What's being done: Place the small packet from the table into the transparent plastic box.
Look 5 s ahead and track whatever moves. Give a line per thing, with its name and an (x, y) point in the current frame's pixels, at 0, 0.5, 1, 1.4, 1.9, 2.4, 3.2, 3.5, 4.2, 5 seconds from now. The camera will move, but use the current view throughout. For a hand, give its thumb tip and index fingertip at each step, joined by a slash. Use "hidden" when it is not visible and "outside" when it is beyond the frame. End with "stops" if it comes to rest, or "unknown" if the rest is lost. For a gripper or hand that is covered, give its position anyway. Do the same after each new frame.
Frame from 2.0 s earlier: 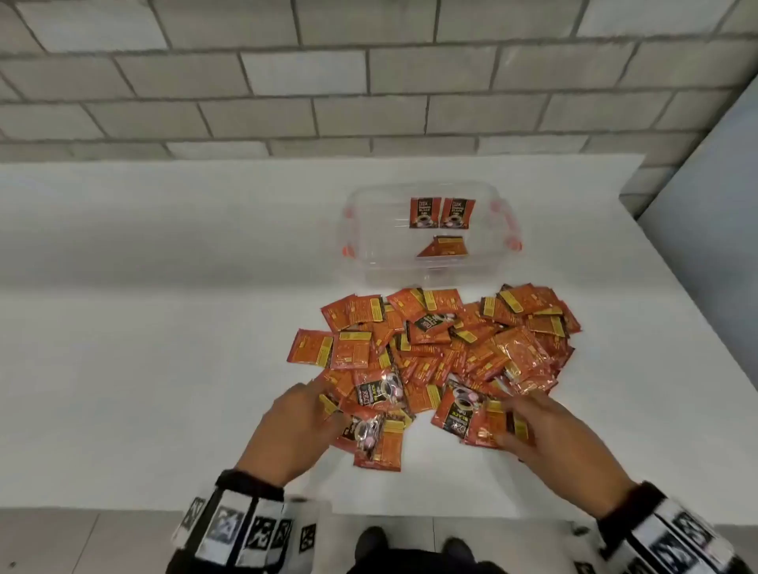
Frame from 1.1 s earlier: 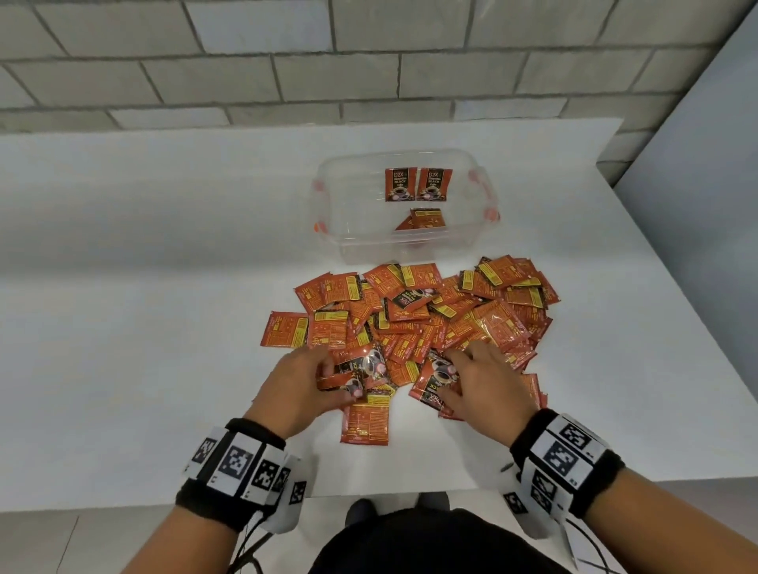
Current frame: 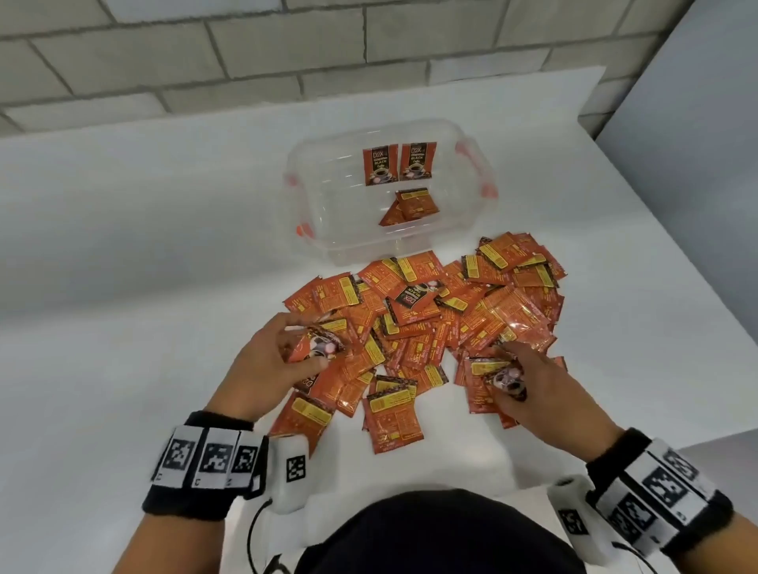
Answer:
bunch of orange coffee packets: (316, 346) (288, 349) (286, 349) (261, 337) (314, 181) (371, 213) (363, 221) stops
bunch of orange coffee packets: (500, 379) (495, 376) (483, 376) (483, 356) (429, 180) (406, 206) stops
bunch of orange coffee packets: hidden hidden hidden (330, 330) (330, 330) (330, 330) (330, 330) (334, 332) (337, 335) (347, 325)
bunch of orange coffee packets: hidden hidden hidden hidden hidden hidden (500, 252) (500, 252) (499, 249) (494, 268)
left hand: (333, 361)/(317, 321) (305, 368)/(282, 351) (299, 367)/(269, 347) (276, 335)/(264, 323) (313, 170)/(312, 166) (366, 209)/(349, 211) (338, 335)/(327, 297) (338, 336)/(326, 318) (341, 334)/(325, 303) (355, 340)/(351, 290)
right hand: (493, 392)/(495, 347) (487, 395)/(494, 350) (480, 397)/(488, 364) (477, 371)/(474, 347) (432, 173)/(435, 157) (405, 200)/(417, 202) (429, 292)/(412, 273) (416, 301)/(418, 285) (478, 258)/(497, 260) (488, 279)/(486, 249)

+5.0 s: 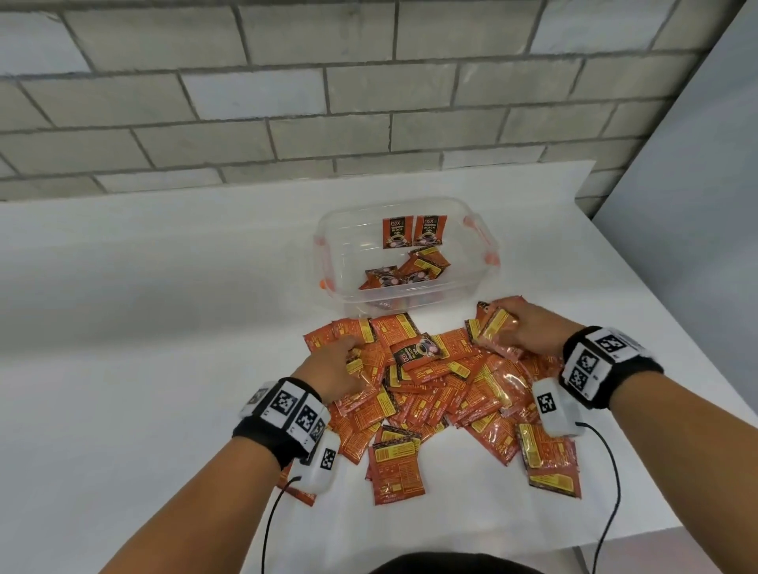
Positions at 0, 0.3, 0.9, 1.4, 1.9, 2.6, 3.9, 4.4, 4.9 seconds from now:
bunch of orange coffee packets: (359, 373) (370, 370) (352, 363) (323, 361) (321, 359) (382, 276) (367, 276) stops
bunch of orange coffee packets: (497, 328) (489, 332) (497, 320) (495, 316) (496, 299) (415, 265) stops
bunch of orange coffee packets: hidden hidden hidden hidden hidden hidden (316, 348) (260, 368) (306, 367)
bunch of orange coffee packets: hidden hidden hidden hidden hidden hidden (371, 345) (363, 335) (343, 367)
left hand: (366, 387)/(365, 340) (371, 384)/(378, 341) (361, 371)/(355, 350) (326, 356)/(309, 339) (321, 357)/(306, 337) (374, 266)/(367, 269) (323, 368)/(307, 350) (268, 379)/(259, 358) (313, 377)/(300, 354)
right hand: (492, 337)/(491, 311) (486, 346)/(485, 317) (494, 333)/(490, 307) (493, 322)/(490, 312) (503, 296)/(493, 289) (423, 259)/(425, 263) (377, 352)/(373, 336) (362, 342)/(357, 320) (346, 372)/(344, 348)

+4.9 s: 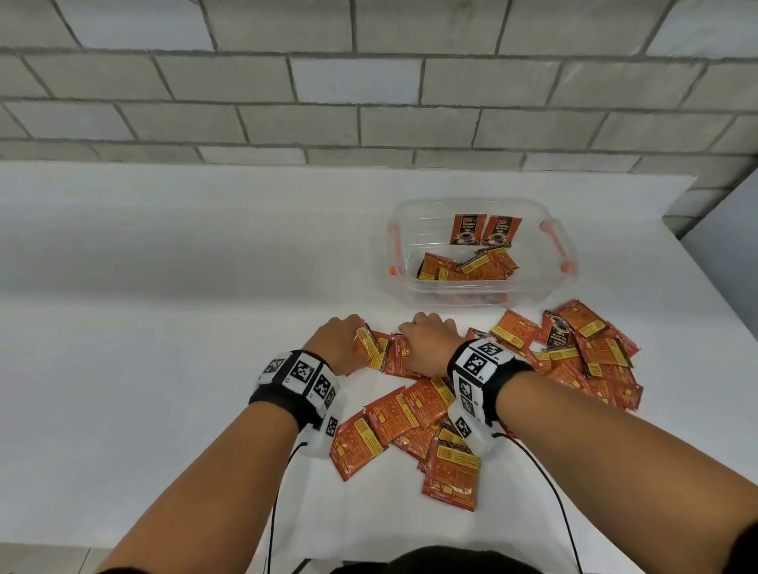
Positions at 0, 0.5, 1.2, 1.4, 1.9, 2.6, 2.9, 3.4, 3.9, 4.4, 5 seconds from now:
bunch of orange coffee packets: (371, 347) (368, 338) (404, 398) (406, 389) (387, 306) (453, 265) stops
bunch of orange coffee packets: (402, 354) (417, 328) (436, 387) (444, 382) (485, 326) (479, 260) stops
bunch of orange coffee packets: hidden hidden hidden hidden hidden hidden hidden (466, 356) (459, 354) (448, 353) (475, 363)
bunch of orange coffee packets: hidden hidden hidden hidden hidden (476, 325) (476, 325) (476, 327) (482, 329) (498, 336) (533, 323)
left hand: (373, 359)/(362, 335) (374, 353)/(360, 324) (398, 422)/(390, 400) (404, 411)/(399, 381) (381, 317)/(388, 299) (450, 274)/(436, 255) (460, 252)/(445, 229) (476, 354)/(456, 346) (461, 373)/(448, 349) (450, 352)/(444, 345) (483, 375)/(473, 345)
right hand: (405, 359)/(404, 336) (413, 332)/(411, 307) (437, 398)/(424, 364) (441, 392)/(440, 356) (493, 313)/(482, 297) (494, 249)/(498, 249) (499, 243)/(501, 236) (487, 316)/(495, 308) (485, 332)/(490, 318) (484, 335)/(496, 314) (518, 325)/(537, 305)

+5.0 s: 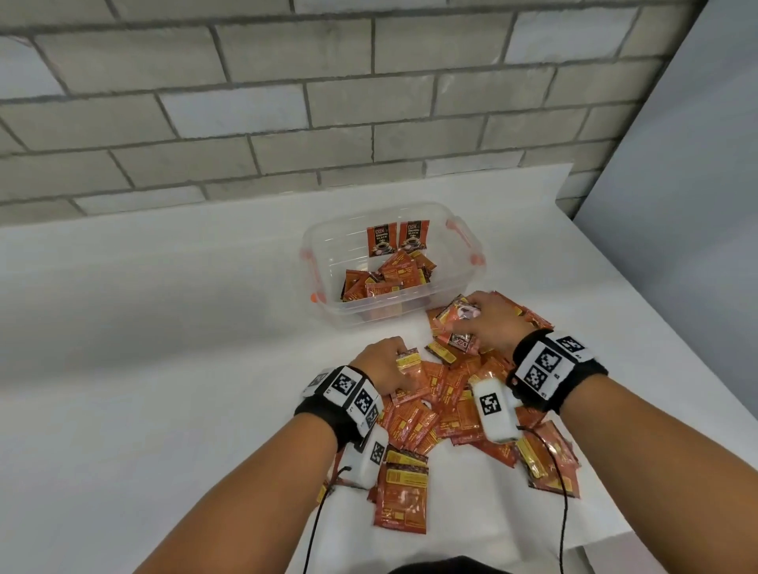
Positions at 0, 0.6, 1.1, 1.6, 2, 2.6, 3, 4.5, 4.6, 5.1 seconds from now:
bunch of orange coffee packets: (410, 374) (417, 364) (444, 345) (455, 342) (451, 335) (457, 338) (459, 336) (363, 268) stops
bunch of orange coffee packets: (456, 323) (523, 340) (522, 397) (520, 397) (528, 390) (526, 377) (526, 366) (399, 267) stops
left hand: (418, 385)/(406, 355) (422, 372)/(408, 342) (455, 355)/(434, 317) (461, 365)/(438, 327) (463, 345)/(440, 310) (459, 343)/(443, 316) (467, 338)/(446, 317) (361, 250)/(359, 249) (359, 275)/(357, 282) (456, 350)/(446, 340)
right hand: (442, 328)/(458, 304) (509, 339)/(513, 336) (509, 409)/(505, 362) (510, 409)/(508, 366) (513, 387)/(526, 359) (512, 375)/(520, 348) (526, 361)/(527, 354) (435, 230)/(436, 227) (483, 230)/(483, 233) (506, 302)/(511, 301)

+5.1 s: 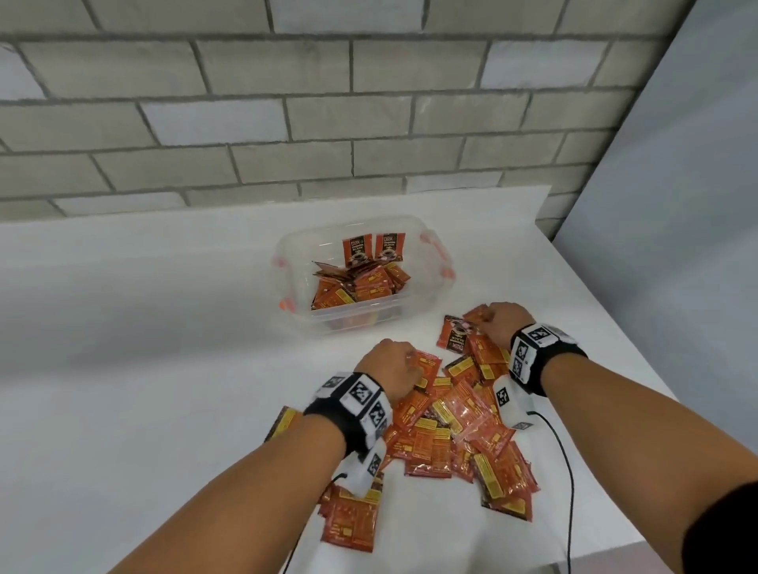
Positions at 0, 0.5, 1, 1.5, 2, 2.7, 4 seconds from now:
bunch of orange coffee packets: (425, 368) (421, 366) (453, 397) (456, 380) (414, 390) (396, 395) (342, 286)
bunch of orange coffee packets: (478, 315) (513, 315) (494, 354) (512, 338) (525, 366) (493, 395) (370, 267)
left hand: (421, 365)/(413, 354) (425, 380)/(403, 352) (461, 417)/(455, 372) (461, 392)/(452, 362) (419, 409)/(409, 373) (391, 409)/(388, 361) (327, 277)/(319, 257)
right hand: (475, 319)/(482, 318) (506, 329)/(517, 317) (480, 370)/(490, 349) (503, 351)/(514, 335) (518, 389)/(520, 355) (490, 420)/(479, 386) (375, 266)/(384, 266)

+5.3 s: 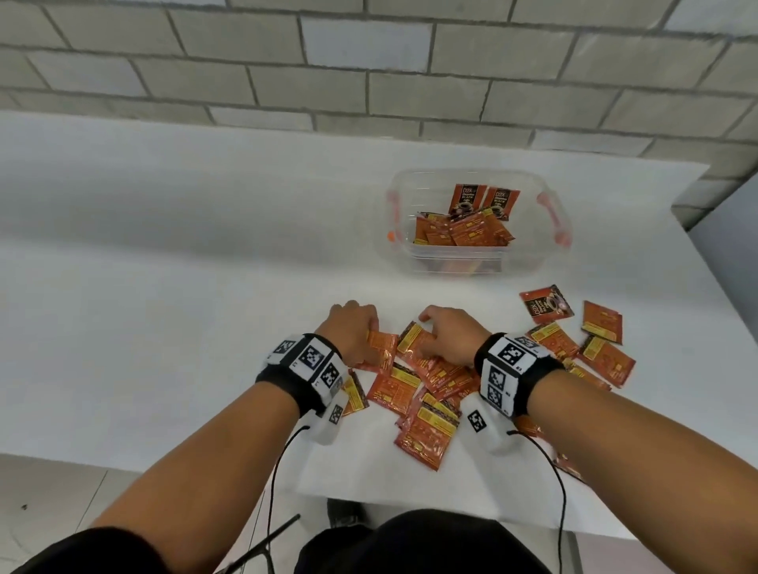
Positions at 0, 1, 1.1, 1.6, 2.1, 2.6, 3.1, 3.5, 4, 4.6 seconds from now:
bunch of orange coffee packets: (379, 350) (345, 372) (343, 367) (402, 379) (404, 369) (434, 411) (427, 344) (425, 234) (448, 230) (444, 226)
bunch of orange coffee packets: (415, 343) (438, 337) (443, 334) (444, 347) (469, 324) (475, 361) (482, 346) (500, 232) (473, 226) (482, 227)
left hand: (382, 358)/(375, 333) (349, 399)/(342, 370) (351, 391)/(341, 364) (395, 408)/(401, 364) (416, 402)/(407, 359) (430, 439)/(444, 391) (439, 365)/(431, 343) (420, 232)/(429, 219) (442, 224)/(432, 213) (433, 348)/(421, 319)
right hand: (414, 353)/(419, 320) (427, 361)/(453, 327) (434, 351)/(457, 324) (442, 370)/(462, 340) (461, 340)/(476, 322) (473, 389)/(480, 342) (485, 340)/(490, 329) (503, 237)/(510, 212) (466, 235)/(480, 219) (513, 339)/(509, 316)

